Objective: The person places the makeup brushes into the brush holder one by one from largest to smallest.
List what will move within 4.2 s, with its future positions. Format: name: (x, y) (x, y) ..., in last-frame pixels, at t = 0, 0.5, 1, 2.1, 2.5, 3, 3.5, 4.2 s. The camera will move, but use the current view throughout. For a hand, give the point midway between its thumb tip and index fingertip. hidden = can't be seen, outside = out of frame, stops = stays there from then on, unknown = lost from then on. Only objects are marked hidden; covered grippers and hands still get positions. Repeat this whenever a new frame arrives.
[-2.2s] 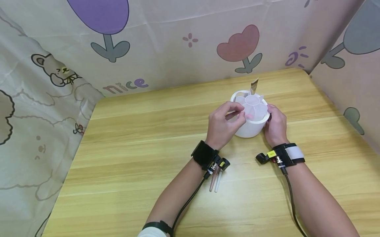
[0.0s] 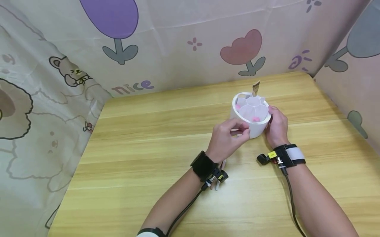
red-tipped makeup brush with pink handle: (213, 186) (213, 186) (213, 186) (213, 186) (215, 171) (219, 161) (222, 157) (223, 146)
left hand: (252, 131) (247, 136) (237, 143) (222, 166) (221, 167) (222, 161) (225, 155) (232, 142)

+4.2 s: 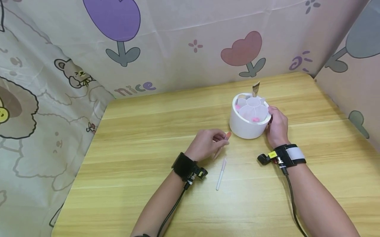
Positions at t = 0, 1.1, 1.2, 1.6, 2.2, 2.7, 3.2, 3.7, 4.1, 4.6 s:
red-tipped makeup brush with pink handle: (222, 145) (227, 131) (228, 130) (229, 124) (233, 121) (229, 117) stops
left hand: (232, 142) (235, 127) (235, 127) (237, 125) (240, 124) (238, 120) stops

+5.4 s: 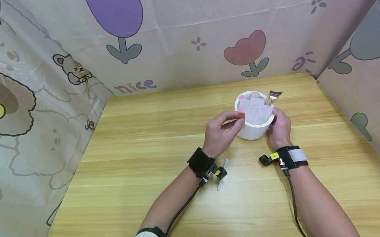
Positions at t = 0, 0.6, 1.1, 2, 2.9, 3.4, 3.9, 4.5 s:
red-tipped makeup brush with pink handle: (240, 116) (243, 111) (246, 113) (250, 119) stops
left hand: (247, 120) (249, 114) (256, 113) (256, 117) (253, 119) (252, 125) (254, 135) (250, 147)

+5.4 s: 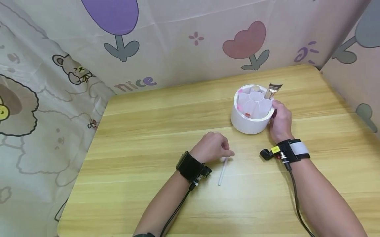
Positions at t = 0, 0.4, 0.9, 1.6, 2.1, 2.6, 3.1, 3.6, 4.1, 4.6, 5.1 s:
thin white makeup brush: (223, 170) (224, 171) (220, 164) (233, 151) (237, 147) (239, 135) (244, 125) (250, 119) (259, 114) (270, 104) (269, 102)
left hand: (234, 157) (231, 163) (232, 159) (240, 151) (243, 147) (247, 134) (251, 126) (254, 122) (262, 118) (272, 105) (272, 105)

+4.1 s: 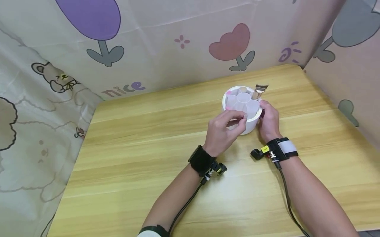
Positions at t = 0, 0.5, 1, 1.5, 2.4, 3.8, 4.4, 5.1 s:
thin white makeup brush: (245, 117) (255, 108) (255, 106) (254, 110) (254, 110) hidden hidden hidden
left hand: (249, 119) (258, 106) (259, 106) (259, 110) (258, 109) (253, 108) (243, 106) (237, 104)

